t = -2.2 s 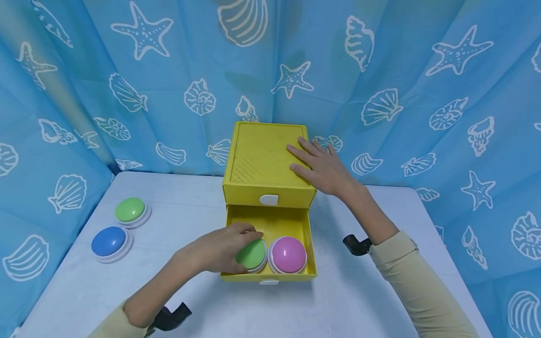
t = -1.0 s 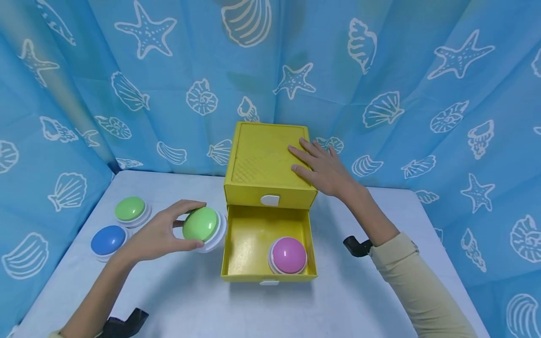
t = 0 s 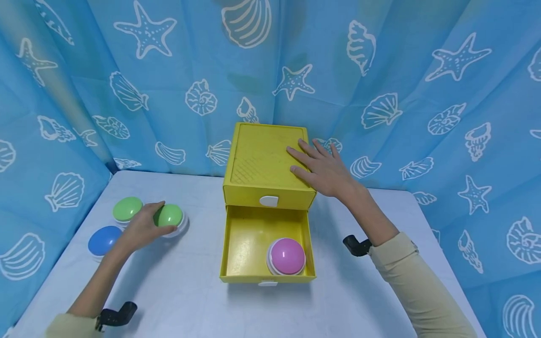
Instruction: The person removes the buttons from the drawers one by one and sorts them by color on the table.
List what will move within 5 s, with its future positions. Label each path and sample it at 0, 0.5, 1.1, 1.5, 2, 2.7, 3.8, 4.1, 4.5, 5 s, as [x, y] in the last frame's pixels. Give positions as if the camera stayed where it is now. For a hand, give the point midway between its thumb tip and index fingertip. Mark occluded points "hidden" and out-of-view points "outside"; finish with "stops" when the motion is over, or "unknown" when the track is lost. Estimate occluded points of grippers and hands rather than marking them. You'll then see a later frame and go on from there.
pink button: [287, 256] [287, 256] [287, 256] [287, 256] [287, 256] [287, 256] [289, 258] [289, 258] [287, 257] [267, 248]
left hand: [180, 212] [177, 211] [175, 208] [173, 207] [181, 203] [229, 217] [295, 254] [296, 252] [295, 251] [275, 242]

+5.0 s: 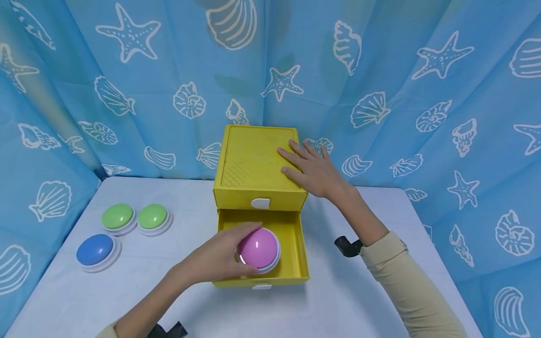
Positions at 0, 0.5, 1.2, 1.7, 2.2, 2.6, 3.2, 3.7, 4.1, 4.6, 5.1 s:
pink button: [260, 250] [216, 241] [151, 258] [114, 277] [93, 288] [81, 292] stops
left hand: [268, 244] [224, 237] [164, 252] [129, 270] [106, 283] [95, 287] [94, 289] [97, 281] [101, 263] [141, 261] [208, 290]

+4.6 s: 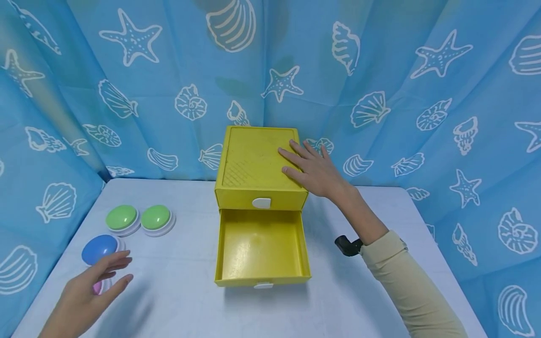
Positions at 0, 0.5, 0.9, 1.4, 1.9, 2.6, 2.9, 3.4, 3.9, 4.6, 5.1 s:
yellow drawer: [263, 248] [263, 248] [263, 248] [263, 248] [262, 247] [260, 238] [261, 233] [261, 225] [260, 218] stops
left hand: [144, 261] [210, 288] [240, 292] [259, 290] [260, 284] [260, 263] [259, 253] [260, 235] [260, 220] [258, 227] [262, 231]

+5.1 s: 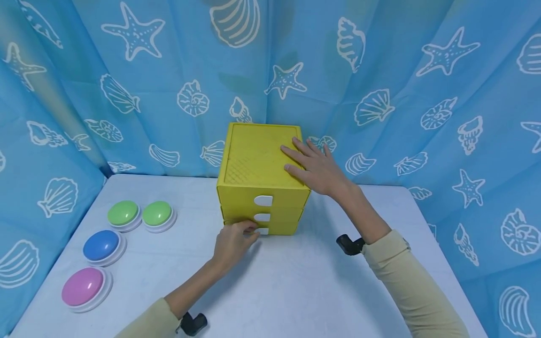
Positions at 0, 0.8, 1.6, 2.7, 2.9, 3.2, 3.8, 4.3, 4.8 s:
yellow drawer: [262, 229] [262, 229] [261, 242] [261, 253] stops
left hand: [263, 229] [263, 232] [263, 258] [260, 280] [256, 271] [252, 254] [256, 252] [254, 257] [257, 247]

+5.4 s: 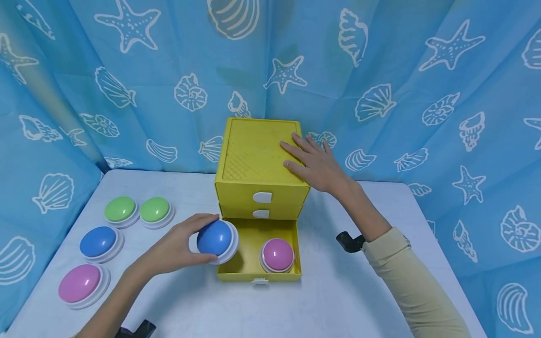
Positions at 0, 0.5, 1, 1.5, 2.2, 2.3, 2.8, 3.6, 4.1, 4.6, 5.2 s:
blue button: [217, 240] [175, 244] [151, 247] [143, 246] stops
left hand: [227, 234] [189, 236] [166, 240] [157, 239] [154, 236] [154, 236] [160, 230] [224, 235] [259, 243] [276, 249] [284, 250]

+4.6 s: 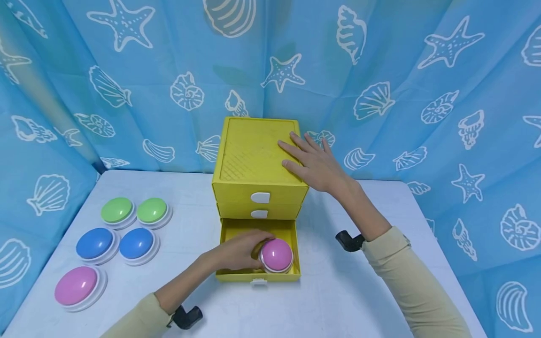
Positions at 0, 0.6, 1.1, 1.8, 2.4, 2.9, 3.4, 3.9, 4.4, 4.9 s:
pink button: [276, 255] [277, 255] [277, 254] [243, 245] [173, 249] [142, 266] [125, 285] stops
left hand: [275, 249] [283, 250] [284, 248] [252, 239] [187, 243] [158, 259] [142, 279] [143, 278] [142, 278] [169, 269]

